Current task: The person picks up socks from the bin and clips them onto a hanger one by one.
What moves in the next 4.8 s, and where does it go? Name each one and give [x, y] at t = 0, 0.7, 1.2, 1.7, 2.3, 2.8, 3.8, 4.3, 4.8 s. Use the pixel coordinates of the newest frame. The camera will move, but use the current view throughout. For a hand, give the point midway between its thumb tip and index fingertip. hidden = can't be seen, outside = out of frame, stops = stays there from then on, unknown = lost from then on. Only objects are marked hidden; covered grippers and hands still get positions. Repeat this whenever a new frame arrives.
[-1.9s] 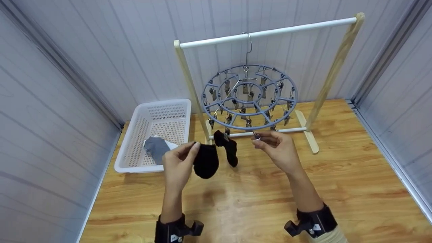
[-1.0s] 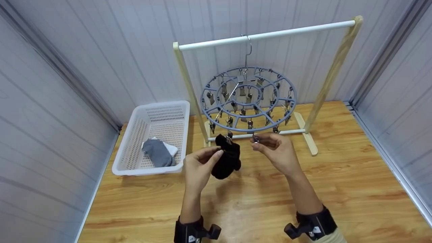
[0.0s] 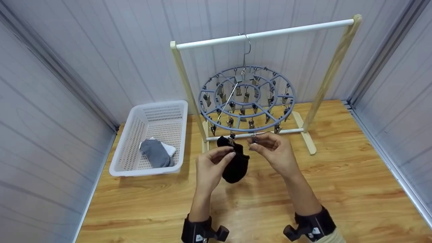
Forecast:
black sock: [236, 167] [237, 167] [239, 167] [241, 167] [238, 166] [236, 167] [233, 167] [226, 166] [222, 167]
left hand: [231, 149] [233, 148] [234, 149] [236, 150] [234, 149] [233, 149] [229, 148] [221, 146] [216, 146]
right hand: [250, 142] [249, 144] [249, 143] [248, 143] [244, 146] [242, 146] [242, 142] [251, 145] [260, 139]

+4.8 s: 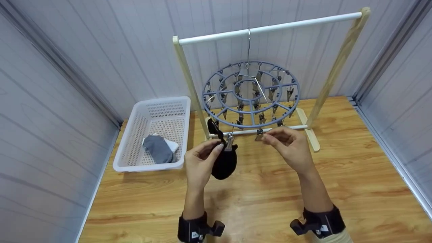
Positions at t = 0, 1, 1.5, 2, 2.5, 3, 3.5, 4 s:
black sock: [225, 163] [226, 161] [231, 159] [231, 154] [235, 143] [234, 143] [239, 145] [239, 145]
left hand: [218, 142] [220, 142] [223, 141] [222, 140] [220, 140] [213, 139] [204, 138] [201, 136]
right hand: [263, 136] [253, 132] [256, 132] stops

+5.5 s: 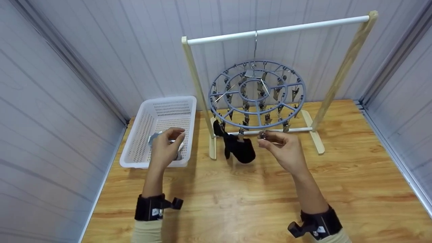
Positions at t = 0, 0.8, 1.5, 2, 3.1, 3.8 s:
gray sock: [154, 140] [154, 140] [154, 140] [170, 148] [183, 153] [184, 148]
left hand: [182, 131] [159, 128] [151, 133] [153, 140] [150, 150] [155, 146]

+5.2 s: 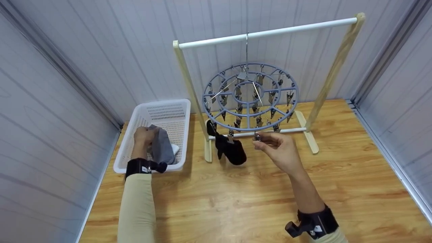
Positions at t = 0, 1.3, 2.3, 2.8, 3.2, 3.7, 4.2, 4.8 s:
gray sock: hidden [173, 130] [200, 148] [215, 159] [217, 162] [219, 164] [222, 164] [227, 165]

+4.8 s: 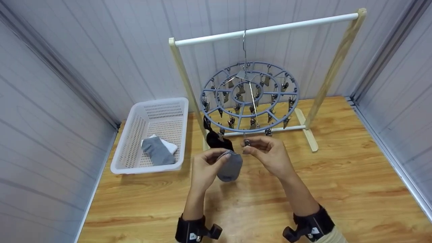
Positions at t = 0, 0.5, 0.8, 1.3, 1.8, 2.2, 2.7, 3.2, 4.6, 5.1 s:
gray sock: [230, 166] [233, 167] [235, 168] [237, 168] [239, 168] [237, 167] [236, 165] [235, 166] [216, 163] [214, 162]
left hand: [227, 152] [230, 153] [231, 153] [232, 154] [234, 154] [232, 153] [231, 152] [230, 152] [208, 147] [205, 147]
right hand: [243, 144] [243, 146] [243, 146] [245, 142] [244, 143] [243, 145] [240, 146] [238, 143] [258, 138] [251, 139]

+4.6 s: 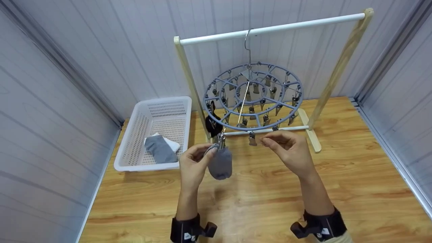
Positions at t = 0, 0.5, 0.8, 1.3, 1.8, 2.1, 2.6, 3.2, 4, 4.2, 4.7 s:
gray sock: [220, 162] [218, 162] [217, 162] [218, 163] [219, 163] [219, 162] [221, 161] [223, 161] [230, 149] stops
left hand: [212, 147] [209, 146] [209, 147] [210, 146] [211, 146] [211, 146] [213, 146] [214, 147] [210, 145] [206, 145] [198, 143]
right hand: [262, 138] [255, 139] [251, 138] [250, 138] [249, 140] [248, 141] [248, 141] [247, 144] stops

